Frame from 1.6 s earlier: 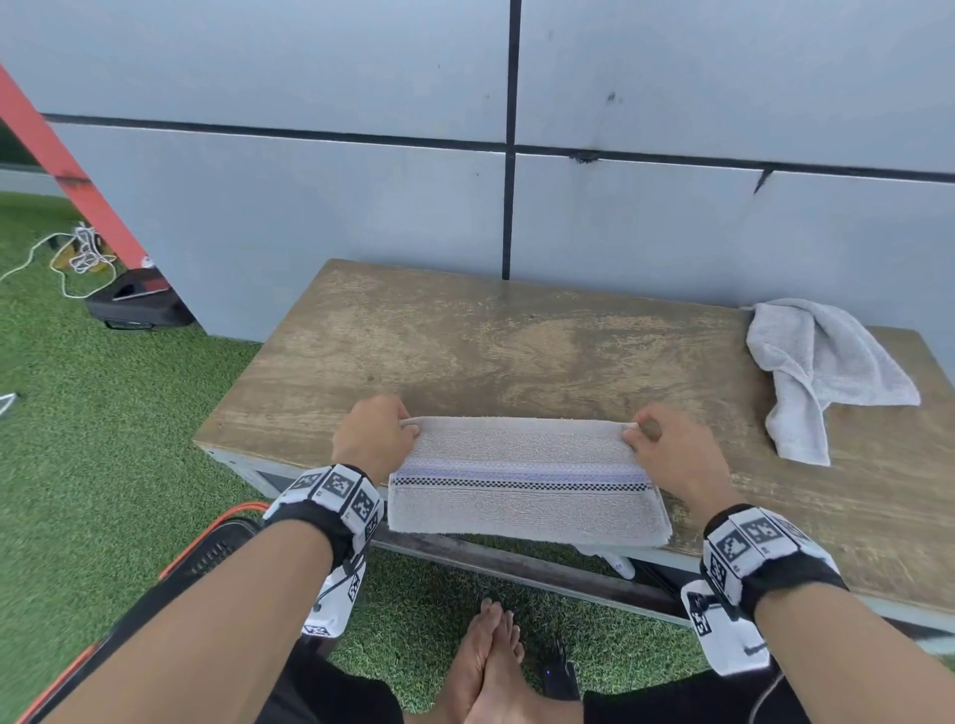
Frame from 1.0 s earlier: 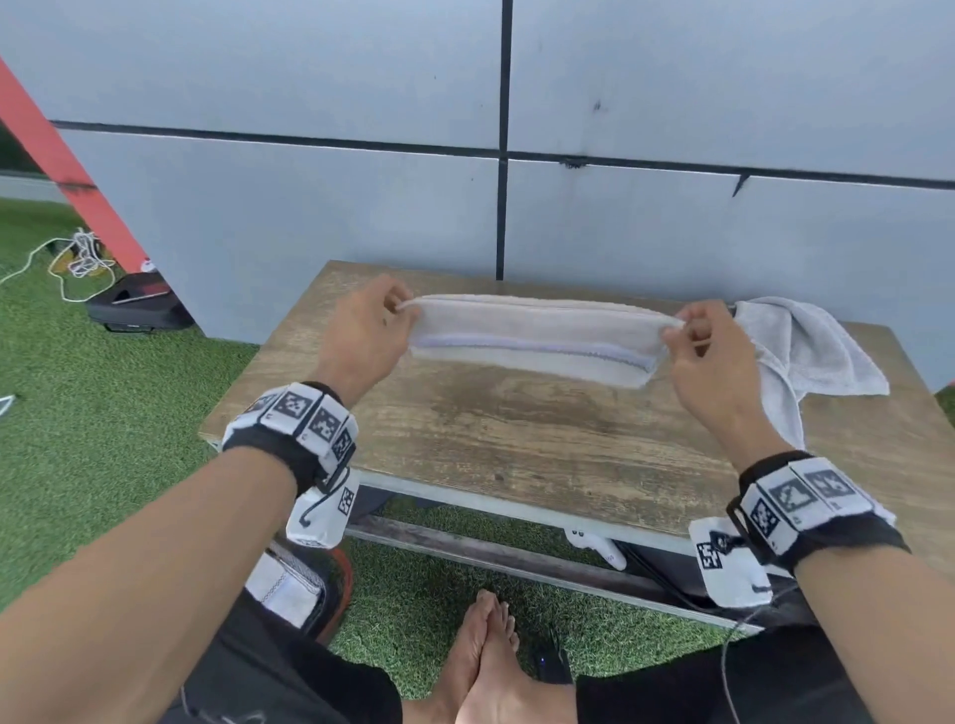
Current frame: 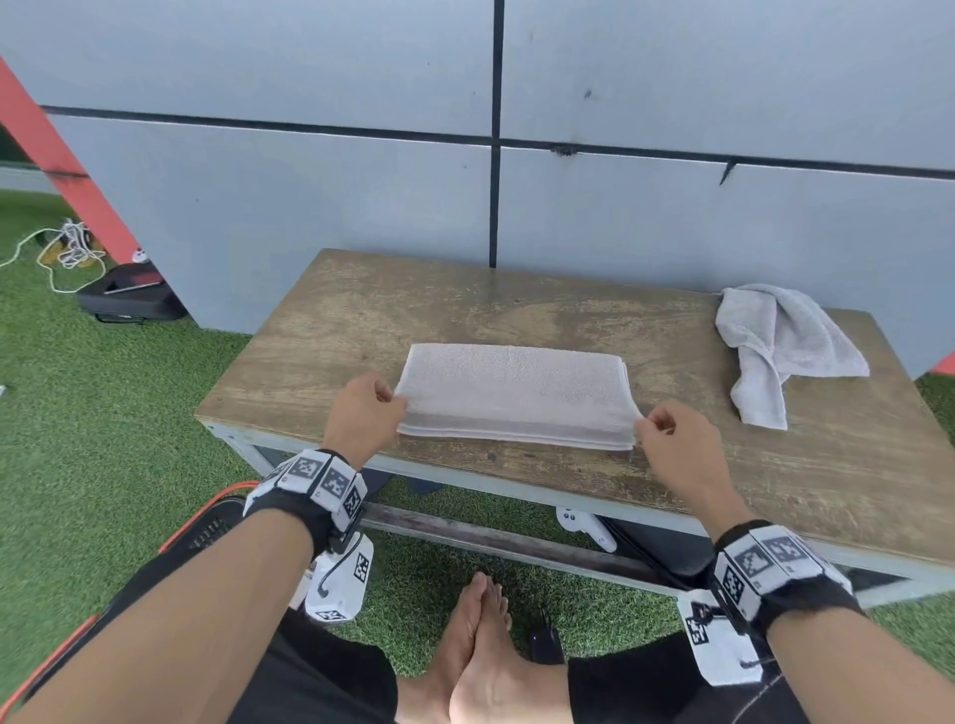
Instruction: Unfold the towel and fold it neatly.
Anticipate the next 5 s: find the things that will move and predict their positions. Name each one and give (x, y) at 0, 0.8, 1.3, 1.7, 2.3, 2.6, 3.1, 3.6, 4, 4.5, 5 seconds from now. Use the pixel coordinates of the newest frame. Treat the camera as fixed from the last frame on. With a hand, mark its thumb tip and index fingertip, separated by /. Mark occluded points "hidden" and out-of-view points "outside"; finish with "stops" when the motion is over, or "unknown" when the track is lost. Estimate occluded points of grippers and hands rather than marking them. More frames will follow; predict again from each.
light gray towel with checkered stripe: (518, 396) (517, 397) (515, 398) (515, 397) (518, 399) (516, 397) (507, 402) (510, 418) (524, 404) (526, 401) (538, 423)
left hand: (401, 399)/(392, 404) (495, 379)/(496, 350) (511, 393)/(509, 359) (499, 391)/(483, 352) (468, 383)/(451, 348) (468, 383)/(448, 351) (477, 414)/(421, 391) (459, 440)/(437, 447) (471, 411)/(491, 402) (480, 384)/(488, 389) (501, 388)/(491, 414)
right hand: (643, 422)/(648, 436) (546, 405)/(549, 369) (522, 401)/(531, 365) (542, 395)/(564, 359) (583, 392)/(599, 363) (527, 446)/(534, 419) (557, 436)/(540, 390) (541, 468)/(531, 419) (524, 511)/(524, 426) (557, 417)/(549, 440) (571, 413)/(571, 436)

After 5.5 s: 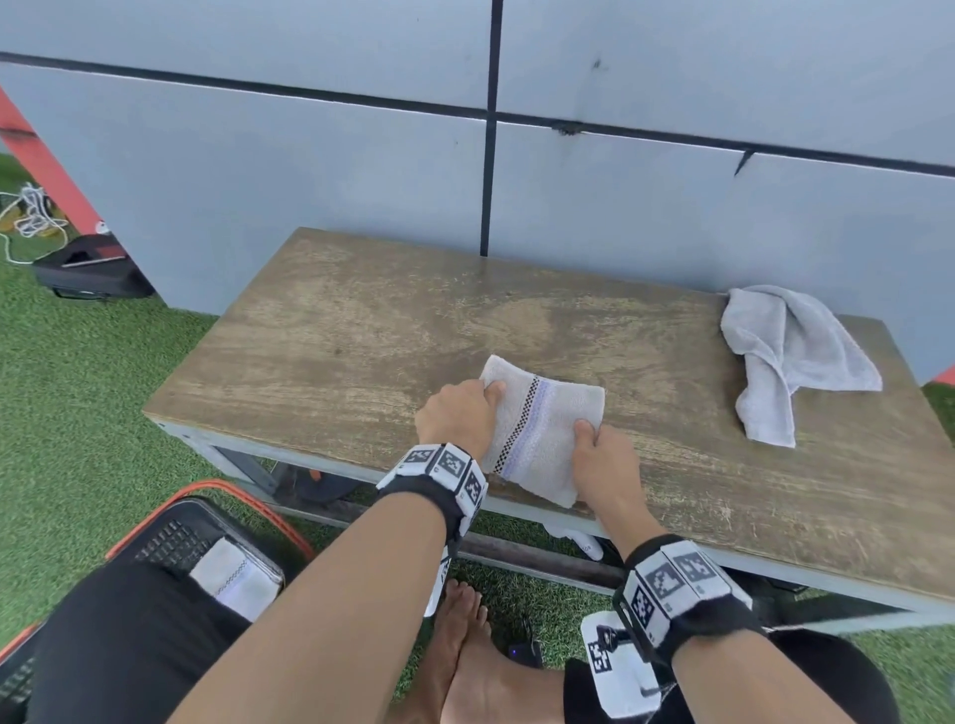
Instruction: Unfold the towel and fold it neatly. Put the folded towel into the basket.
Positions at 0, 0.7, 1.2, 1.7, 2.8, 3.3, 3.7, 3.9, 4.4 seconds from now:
light gray towel with checkered stripe: (539, 428) (538, 429) (539, 421) (535, 424) (528, 460) (390, 454) (208, 540) (179, 581) (178, 599)
left hand: (499, 378)/(475, 405) (492, 372)/(473, 388) (538, 425)/(537, 387) (509, 392)/(487, 357) (513, 458)/(512, 462) (358, 451)/(361, 436) (187, 536)/(170, 551) (161, 596)/(147, 610) (180, 624)/(176, 616)
right hand: (583, 418)/(580, 453) (588, 414)/(579, 454) (546, 430)/(558, 392) (530, 438)/(544, 395) (561, 462)/(579, 436) (444, 436)/(440, 415) (247, 514)/(253, 461) (228, 550)/(214, 515) (207, 588)/(202, 578)

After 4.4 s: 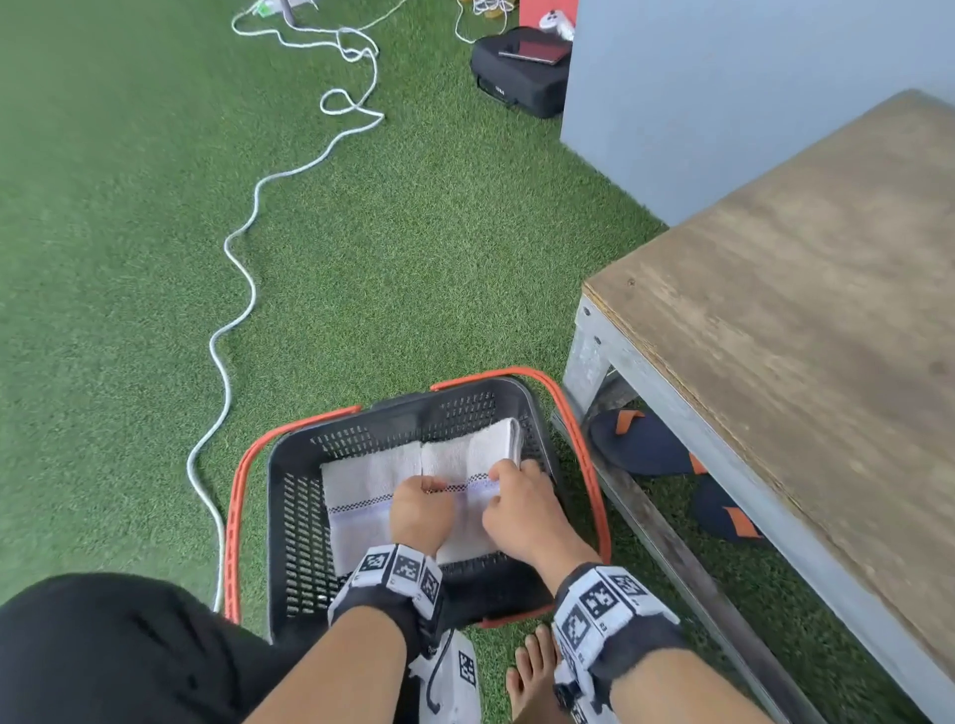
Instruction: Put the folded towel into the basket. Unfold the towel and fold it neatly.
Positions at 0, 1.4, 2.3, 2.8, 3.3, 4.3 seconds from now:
light gray towel with checkered stripe: (469, 487) (496, 498) stops
left hand: (452, 499)/(452, 488) outside unknown
right hand: (498, 502)/(492, 476) outside unknown

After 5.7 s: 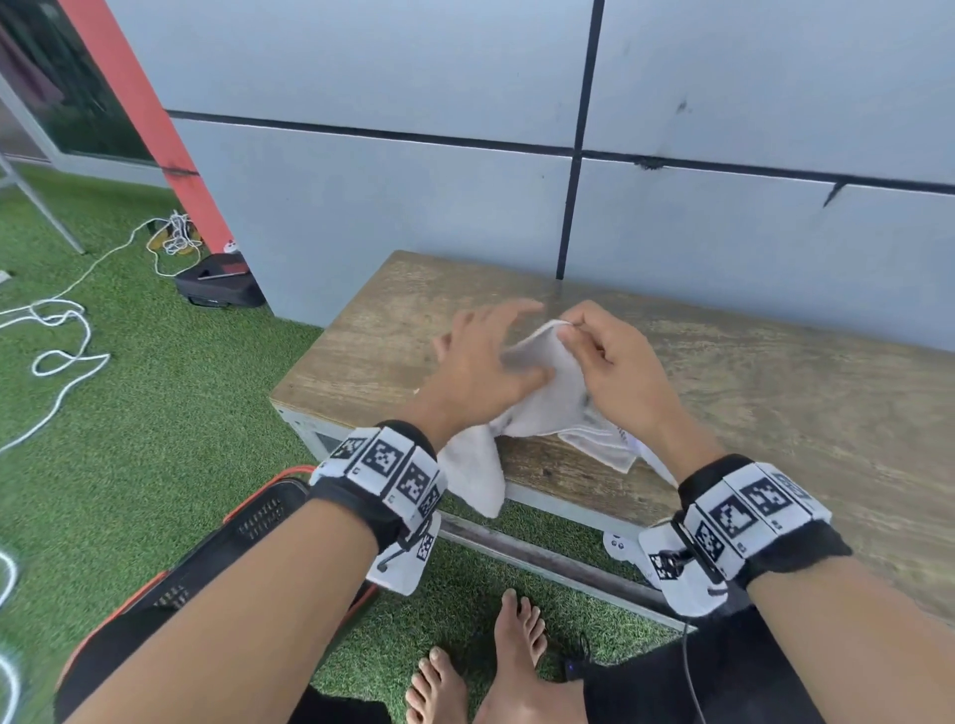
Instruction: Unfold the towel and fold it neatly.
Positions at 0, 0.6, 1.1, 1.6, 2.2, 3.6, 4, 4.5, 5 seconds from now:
light gray towel with checkered stripe: (546, 400) (541, 392) (542, 404) (545, 409) (560, 410) (487, 441) (546, 341) (594, 194) (599, 199)
left hand: (541, 364)/(540, 326) (498, 309)/(489, 302) (545, 323)/(550, 330) (546, 325)/(554, 334) (558, 361)/(592, 316) (473, 429)/(464, 442) (535, 310)/(510, 316) (525, 133)/(530, 141) (507, 140)/(522, 144)
right hand: (564, 328)/(564, 346) (623, 358)/(626, 375) (578, 378)/(585, 379) (564, 372)/(565, 358) (569, 341)/(575, 362) (527, 437)/(513, 451) (591, 338)/(571, 338) (718, 147)/(713, 152) (733, 141)/(726, 151)

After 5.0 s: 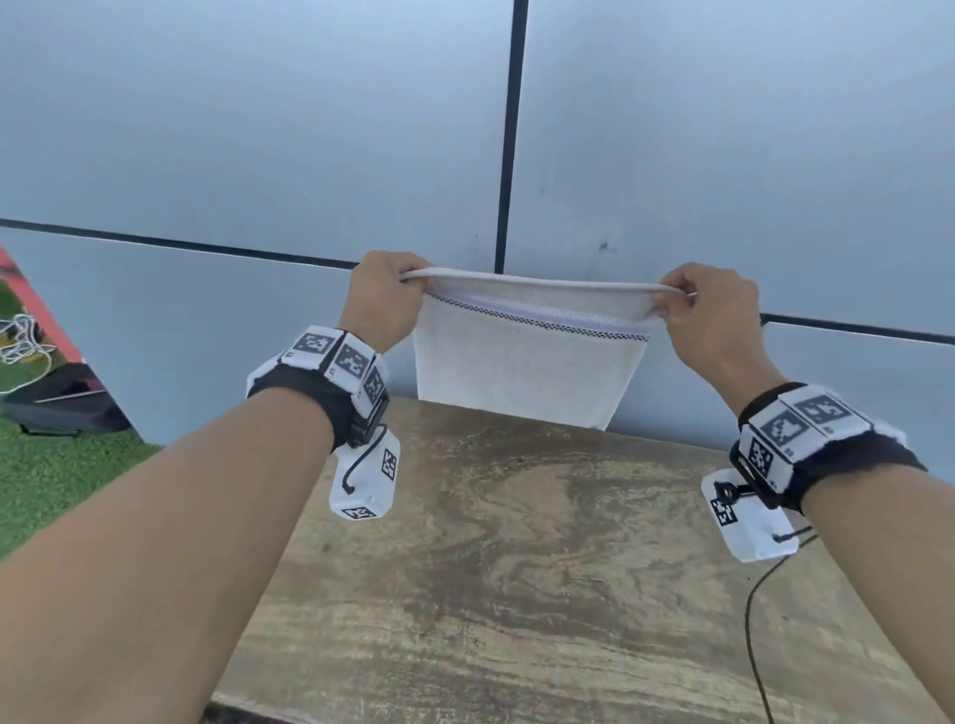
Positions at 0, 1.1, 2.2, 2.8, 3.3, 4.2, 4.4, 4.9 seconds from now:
light gray towel with checkered stripe: (530, 351) (546, 632) (510, 614) (509, 602) (511, 615) (503, 588) (516, 524) (527, 583)
left hand: (417, 286)/(436, 290) (333, 601)/(324, 630) (387, 461)/(385, 466) (400, 469)/(410, 460) (415, 502)/(415, 504) (366, 441)/(363, 437) (352, 377)/(349, 376) (336, 564)/(333, 566)
right hand: (666, 294)/(660, 302) (743, 673)/(742, 695) (636, 487)/(643, 509) (598, 484)/(600, 478) (598, 502)/(603, 517) (664, 463)/(667, 460) (707, 401)/(708, 406) (722, 587)/(727, 603)

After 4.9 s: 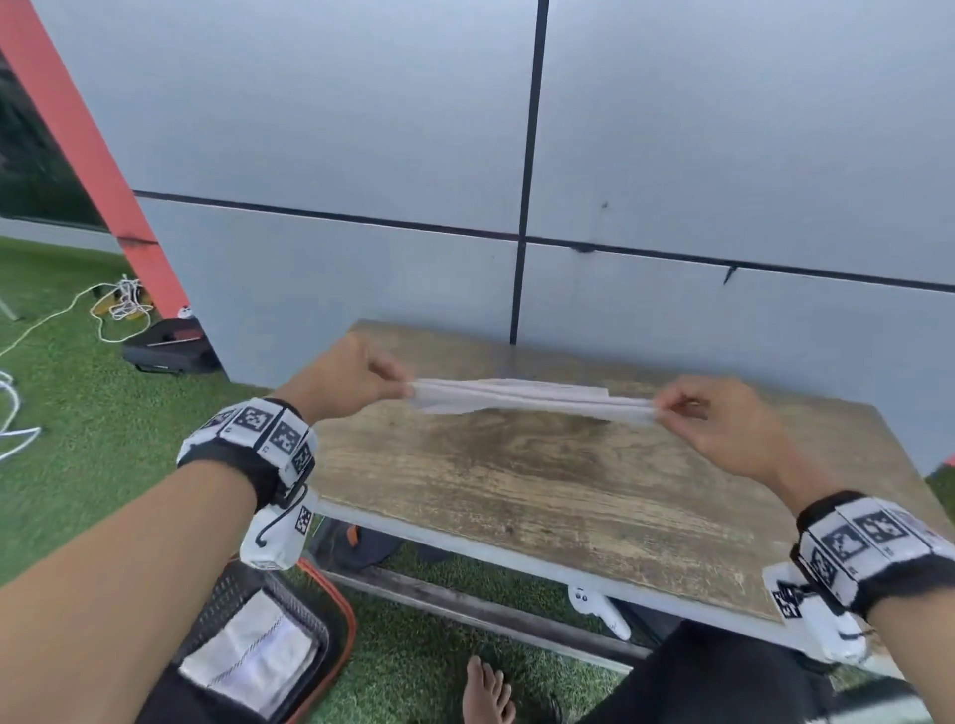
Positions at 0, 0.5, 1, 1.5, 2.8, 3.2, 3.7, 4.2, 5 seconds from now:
light gray towel with checkered stripe: (530, 399) (522, 494) (517, 468) (515, 473) stops
left hand: (413, 383)/(412, 382) (419, 496)/(418, 496) (426, 416)/(425, 421) (416, 427)/(411, 434) (417, 492)/(402, 475) (418, 482)/(396, 498) (402, 476)/(390, 491) (403, 499)/(400, 499) (503, 465)/(495, 429)
right hand: (657, 410)/(656, 412) (635, 501)/(635, 504) (603, 420)/(601, 418) (598, 423)/(593, 429) (630, 504)/(619, 488) (620, 487)/(628, 504) (628, 498)/(649, 511) (628, 505)/(636, 516) (519, 464)/(526, 430)

